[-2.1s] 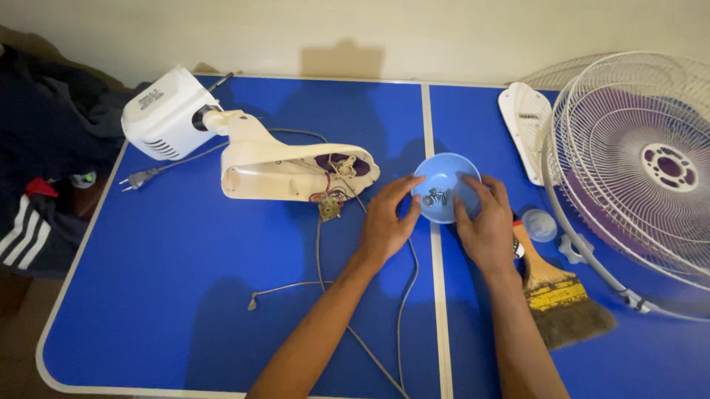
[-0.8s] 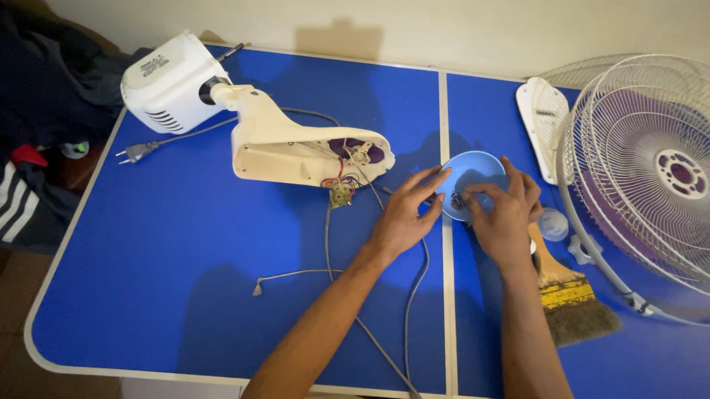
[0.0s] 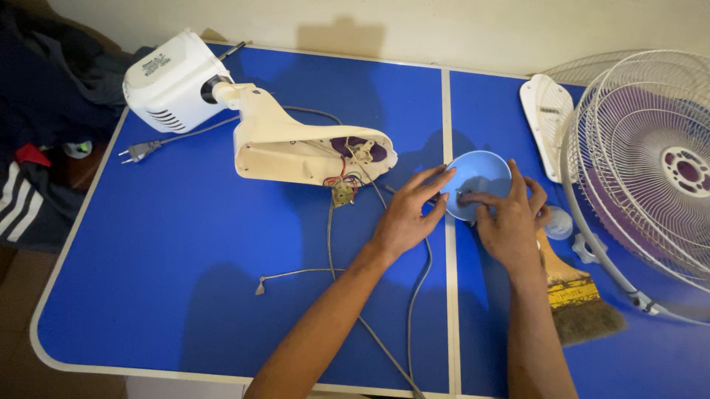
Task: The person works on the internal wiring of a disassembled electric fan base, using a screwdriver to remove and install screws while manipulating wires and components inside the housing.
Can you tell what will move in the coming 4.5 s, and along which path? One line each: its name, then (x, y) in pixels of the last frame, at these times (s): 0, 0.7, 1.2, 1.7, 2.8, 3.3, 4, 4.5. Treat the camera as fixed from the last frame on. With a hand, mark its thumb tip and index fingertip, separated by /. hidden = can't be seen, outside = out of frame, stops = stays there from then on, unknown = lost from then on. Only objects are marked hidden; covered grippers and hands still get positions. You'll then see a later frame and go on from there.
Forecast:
right hand: (478, 211)/(466, 199) (477, 211)/(471, 195) (480, 213)/(472, 200) (471, 210)/(474, 194) (461, 213)/(471, 201) stops

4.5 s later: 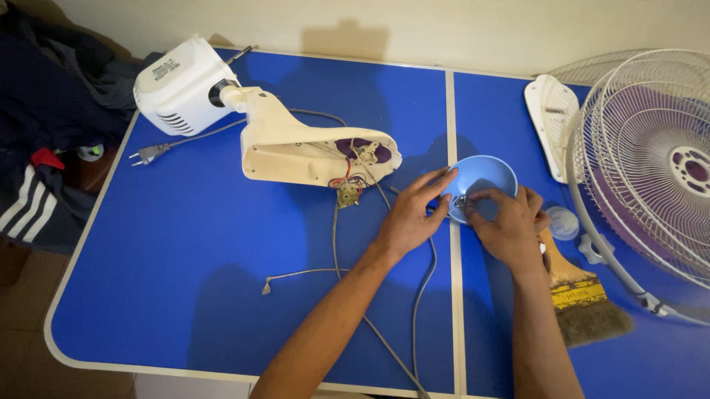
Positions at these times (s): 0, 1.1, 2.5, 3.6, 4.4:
brass-colored wired switch: (347, 195) (347, 195) (364, 174) hidden hidden
left hand: (451, 196)/(458, 167) (446, 195)/(451, 166) (375, 171)/(355, 154) (364, 172)/(358, 155) (368, 173)/(364, 155)
right hand: (467, 214)/(474, 199) (460, 236)/(464, 212) (473, 195)/(482, 195) (377, 164)/(381, 158) (378, 160)/(380, 158)

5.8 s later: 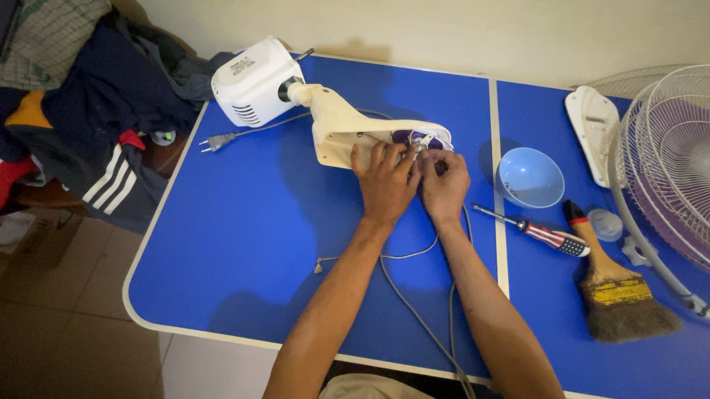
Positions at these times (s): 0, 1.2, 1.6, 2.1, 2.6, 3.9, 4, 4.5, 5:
right hand: (427, 152)/(430, 154) (425, 153)/(444, 144) (427, 151)/(430, 148) (427, 147)/(430, 146) (428, 147)/(430, 144) (427, 149)/(434, 142) (427, 148)/(433, 144) (420, 153)/(426, 152) (426, 158)/(425, 147)

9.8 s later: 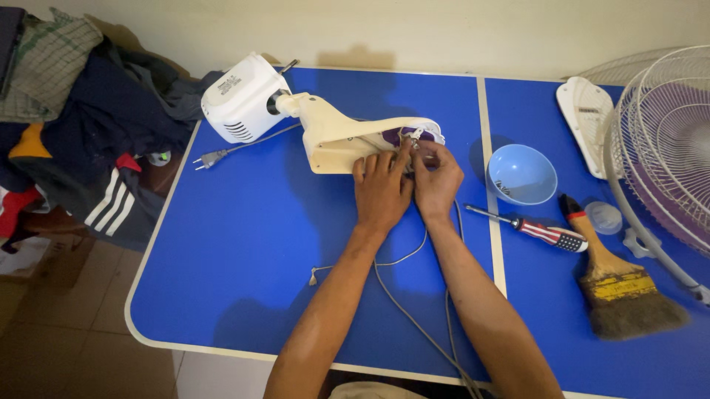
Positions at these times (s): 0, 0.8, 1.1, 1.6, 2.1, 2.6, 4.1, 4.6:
thin pull cord: (415, 250) (415, 250) (415, 250) (421, 251) (417, 242) (417, 228) (468, 183) (512, 188)
left hand: (407, 179)/(404, 139) (399, 180)/(389, 160) (398, 179)/(382, 151) (397, 178)/(378, 149) (397, 181)/(383, 152) (398, 185)/(384, 152) (398, 181)/(383, 153) (404, 182)/(385, 158)
right hand: (415, 150)/(420, 143) (443, 150)/(442, 141) (442, 152)/(440, 144) (410, 169)/(415, 167) (421, 155)/(418, 160) (432, 152)/(433, 147) (459, 184)/(468, 172) (436, 176)/(425, 148)

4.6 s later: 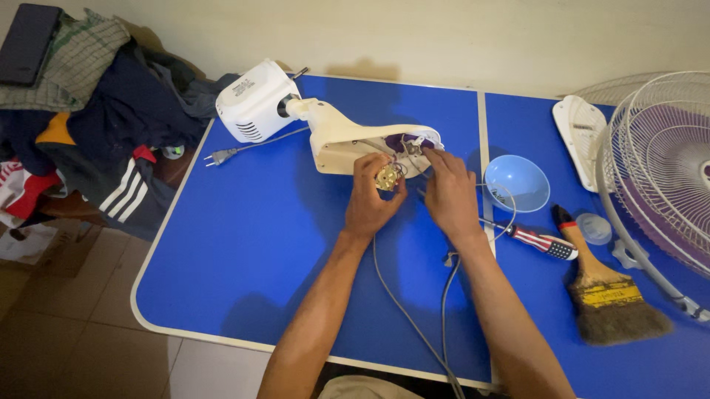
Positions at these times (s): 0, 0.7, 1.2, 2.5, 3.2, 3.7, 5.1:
brass-colored wired switch: (387, 177) (388, 173) (388, 172) (387, 169) (393, 162) (416, 159) (419, 161)
thin pull cord: (505, 192) (504, 191) (507, 191) (483, 123) stops
left hand: (403, 182)/(387, 159) (398, 181)/(391, 160) (398, 181)/(392, 159) (399, 177)/(386, 156) (404, 178)/(379, 153) (412, 182)/(391, 141) (409, 160)/(402, 153)
right hand: (433, 178)/(424, 152) (417, 173)/(423, 165) (439, 188)/(443, 168) (513, 105)/(509, 88) (406, 179)/(405, 163) (429, 164)/(423, 162) (430, 165)/(424, 168)

